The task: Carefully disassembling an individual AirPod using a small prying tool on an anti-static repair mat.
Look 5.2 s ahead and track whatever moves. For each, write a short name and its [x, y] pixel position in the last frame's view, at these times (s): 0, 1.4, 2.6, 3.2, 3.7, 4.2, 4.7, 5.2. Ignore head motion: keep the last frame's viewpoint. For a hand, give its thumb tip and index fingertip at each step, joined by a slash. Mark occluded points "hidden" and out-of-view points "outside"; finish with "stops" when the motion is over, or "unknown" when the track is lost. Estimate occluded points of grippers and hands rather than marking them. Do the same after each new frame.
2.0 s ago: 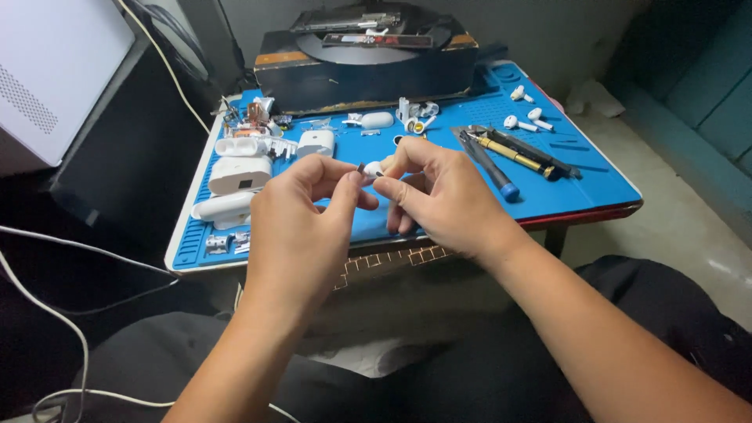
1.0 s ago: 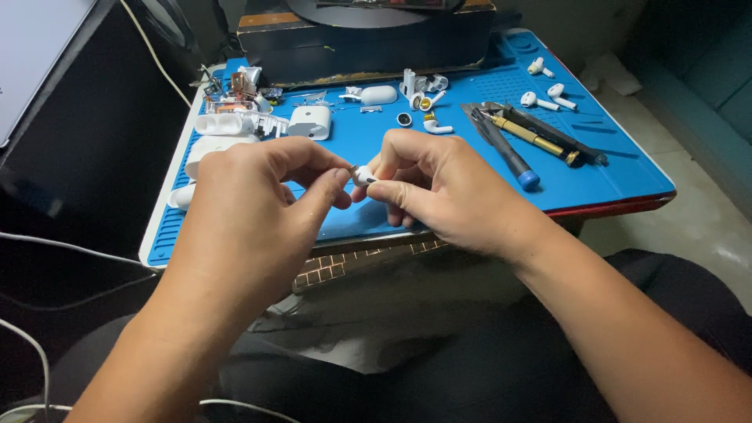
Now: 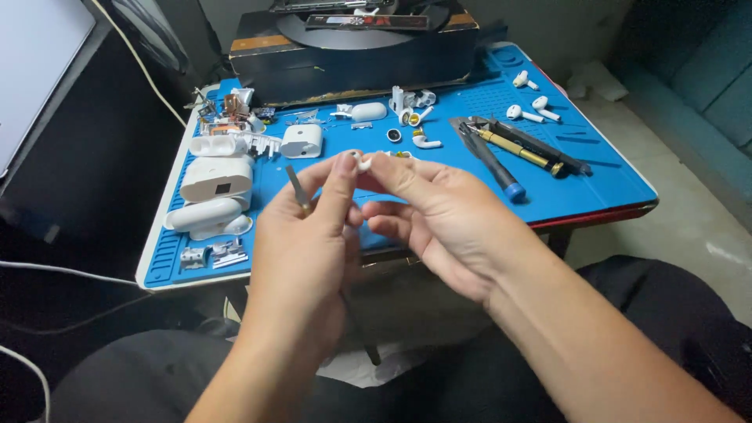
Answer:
gray-handled metal prying tool: [341, 282] [265, 78] [248, 210] [250, 212] [258, 211] [255, 201] [258, 198] [256, 174]
white AirPod earbud: [363, 163] [380, 165] [376, 173] [377, 171] [379, 173] [379, 175] stops
left hand: [350, 156]/[366, 160] [311, 128]/[336, 156] [354, 171]/[333, 182] [356, 175]/[334, 181] [364, 182]/[343, 186] [364, 176]/[345, 182] [364, 184]/[330, 197] [355, 166]/[338, 173]
right hand: [372, 161]/[350, 166] [386, 160]/[381, 163] [381, 168]/[368, 176] [380, 165]/[366, 171] [379, 171]/[361, 173] [382, 174]/[359, 181] [384, 173]/[360, 185] [383, 175]/[362, 189]

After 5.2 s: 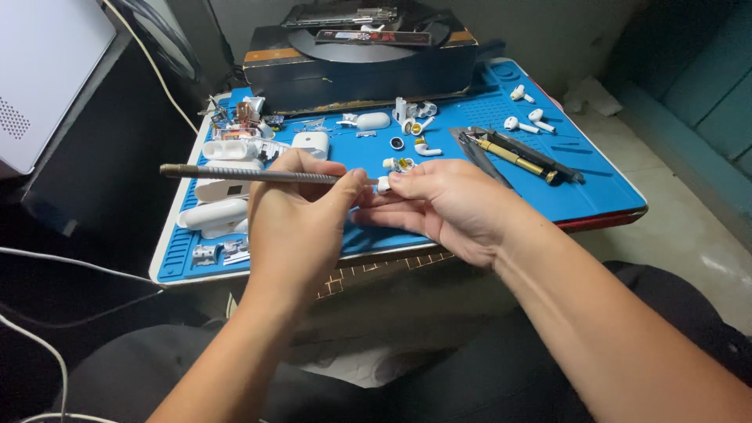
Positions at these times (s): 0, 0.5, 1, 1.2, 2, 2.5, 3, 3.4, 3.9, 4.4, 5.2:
gray-handled metal prying tool: [268, 176] [273, 187] [277, 188] [273, 172] [277, 155] [316, 209] [280, 165] [280, 175] [311, 129] [347, 204] [330, 273]
white AirPod earbud: [384, 183] [384, 185] [384, 185] [386, 184] [386, 187] [388, 185] [386, 187] [385, 187] [391, 164] [402, 172] [400, 173]
left hand: [360, 171]/[344, 177] [370, 183]/[349, 187] [369, 195]/[347, 194] [367, 176]/[341, 184] [368, 171]/[349, 174] [381, 182]/[365, 200] [367, 172]/[352, 186] [355, 176]/[348, 176] [338, 178]/[336, 175] [344, 224]/[301, 224] [396, 166]/[397, 157]
right hand: [386, 179]/[366, 193] [388, 182]/[371, 195] [387, 180]/[385, 192] [389, 182]/[377, 193] [388, 184]/[386, 194] [389, 180]/[391, 189] [388, 184]/[390, 195] [387, 178]/[385, 189] [399, 158]/[389, 169] [408, 166]/[406, 180] [406, 171]/[402, 178]

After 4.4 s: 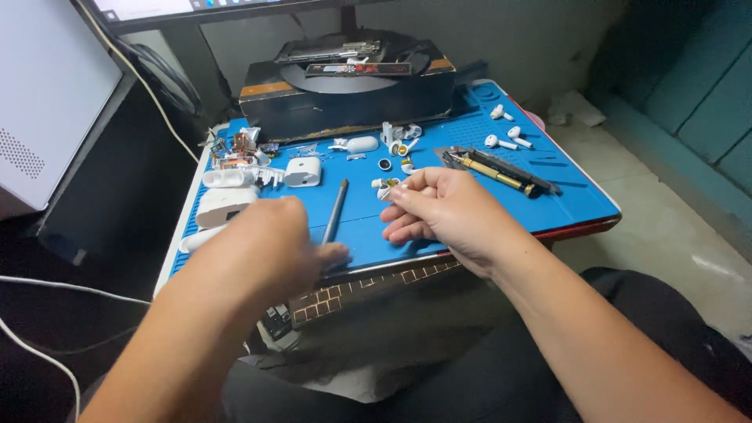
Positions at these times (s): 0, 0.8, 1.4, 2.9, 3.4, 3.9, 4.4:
gray-handled metal prying tool: [334, 223] [320, 288] [320, 288] [320, 288] [320, 288] [320, 288] hidden
left hand: [334, 242]/[295, 244] [379, 187]/[381, 177] [366, 197]/[368, 183] [370, 199]/[376, 170] [367, 195]/[371, 184] [367, 207]/[374, 170] [364, 204]/[364, 173]
right hand: [391, 186]/[391, 198] [389, 190]/[387, 197] [393, 182]/[388, 186] [392, 186]/[390, 187] [390, 188]/[391, 190] [400, 202]/[397, 193] [410, 208]/[413, 186]

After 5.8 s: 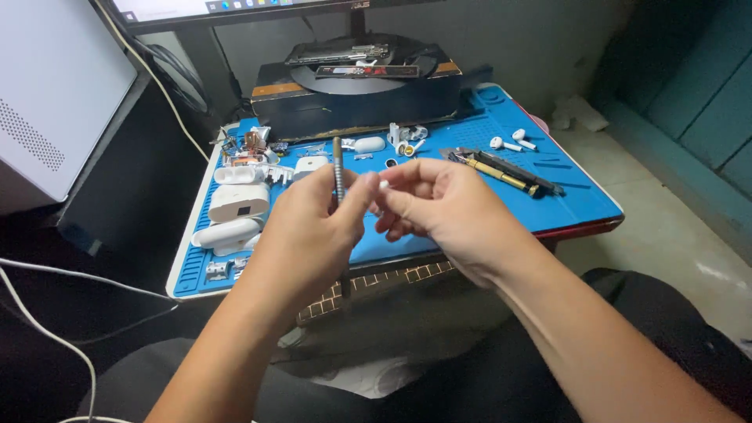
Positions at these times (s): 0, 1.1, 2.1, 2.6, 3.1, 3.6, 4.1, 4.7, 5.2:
gray-handled metal prying tool: [341, 202] [335, 187] [336, 218] [268, 171] [255, 206] [336, 179] [342, 178] [366, 167] [226, 126]
white AirPod earbud: [384, 186] [421, 177] [398, 186] [386, 191] [378, 205] [377, 200] [371, 191] [383, 185] [382, 196]
left hand: [371, 179]/[369, 206] [348, 172]/[336, 181] [370, 208]/[371, 229] [263, 129]/[300, 157] [319, 199]/[321, 200] [354, 197]/[366, 196] [370, 193]/[369, 203] [385, 192]/[390, 181] [242, 137]/[280, 144]
right hand: [378, 196]/[374, 188] [416, 184]/[417, 169] [380, 218]/[373, 200] [383, 193]/[380, 190] [371, 217]/[368, 203] [376, 202]/[369, 197] [377, 200]/[377, 179] [386, 187]/[382, 188] [382, 193]/[393, 197]

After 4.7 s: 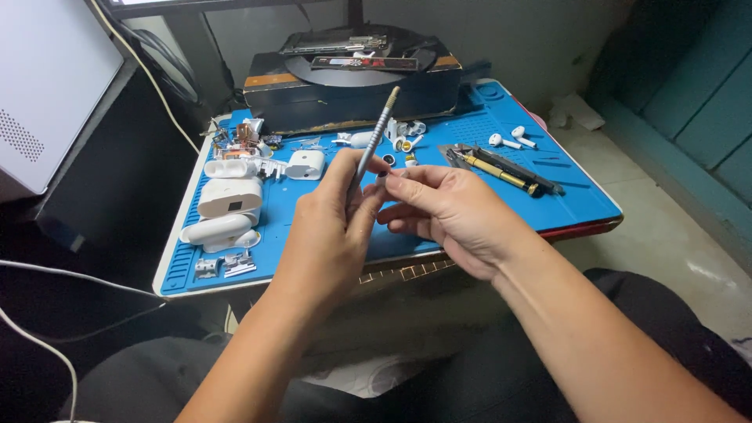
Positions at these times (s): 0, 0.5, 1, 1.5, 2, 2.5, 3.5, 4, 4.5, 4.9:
gray-handled metal prying tool: [364, 162] [217, 116] [224, 121] [231, 125] [237, 130] [246, 138] [273, 192] [278, 203] [273, 200] [256, 203]
white AirPod earbud: [382, 181] [381, 193] [380, 193] [381, 192] [381, 193] [382, 194] [386, 186] [388, 187] [387, 186] [376, 197]
left hand: [384, 188]/[389, 177] [234, 128]/[275, 137] [218, 68]/[249, 91] [213, 49]/[267, 93] [261, 131]/[292, 160] [294, 152]/[300, 154] [351, 177]/[332, 187] [354, 186]/[336, 188] [338, 183]/[319, 191] [333, 190]/[318, 191]
right hand: [385, 183]/[380, 184] [380, 190]/[391, 193] [380, 195]/[381, 196] [381, 193]/[388, 199] [379, 194]/[390, 198] [382, 192]/[391, 194] [391, 181]/[382, 192] [391, 179]/[377, 186] [391, 179]/[384, 189] [376, 197]/[383, 201]

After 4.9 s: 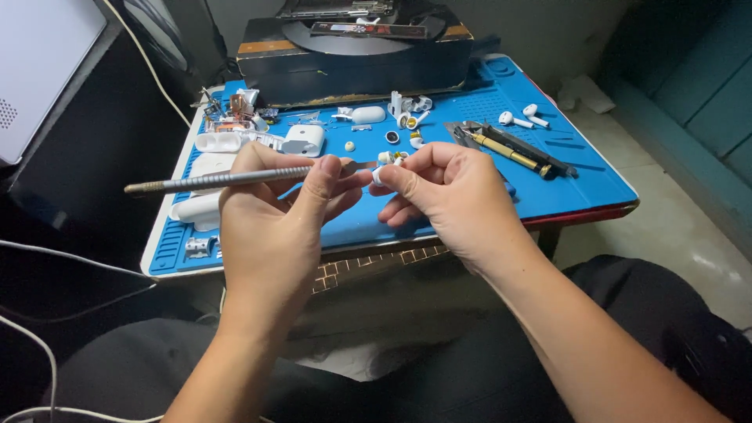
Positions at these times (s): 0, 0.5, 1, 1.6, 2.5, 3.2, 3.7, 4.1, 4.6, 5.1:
gray-handled metal prying tool: [249, 177] [250, 177] [258, 176] [270, 183] [270, 168] [282, 171] [280, 168] [282, 164] [280, 139] [316, 204]
white AirPod earbud: [380, 175] [380, 174] [387, 164] [391, 155] [389, 174] [387, 180] [390, 182] [389, 181] [392, 172] [392, 171]
left hand: [334, 164]/[317, 166] [339, 164]/[321, 169] [343, 156]/[319, 164] [348, 150]/[330, 162] [358, 159]/[332, 171] [368, 172]/[334, 178] [362, 161]/[333, 176] [358, 159]/[335, 174] [325, 170]/[316, 157] [319, 224]/[286, 215]
right hand: [379, 174]/[387, 180] [382, 169]/[383, 176] [390, 157]/[382, 164] [399, 140]/[379, 160] [391, 166]/[391, 185] [389, 174]/[395, 190] [393, 175]/[401, 187] [388, 176]/[398, 187] [393, 165]/[404, 176] [398, 162]/[394, 164]

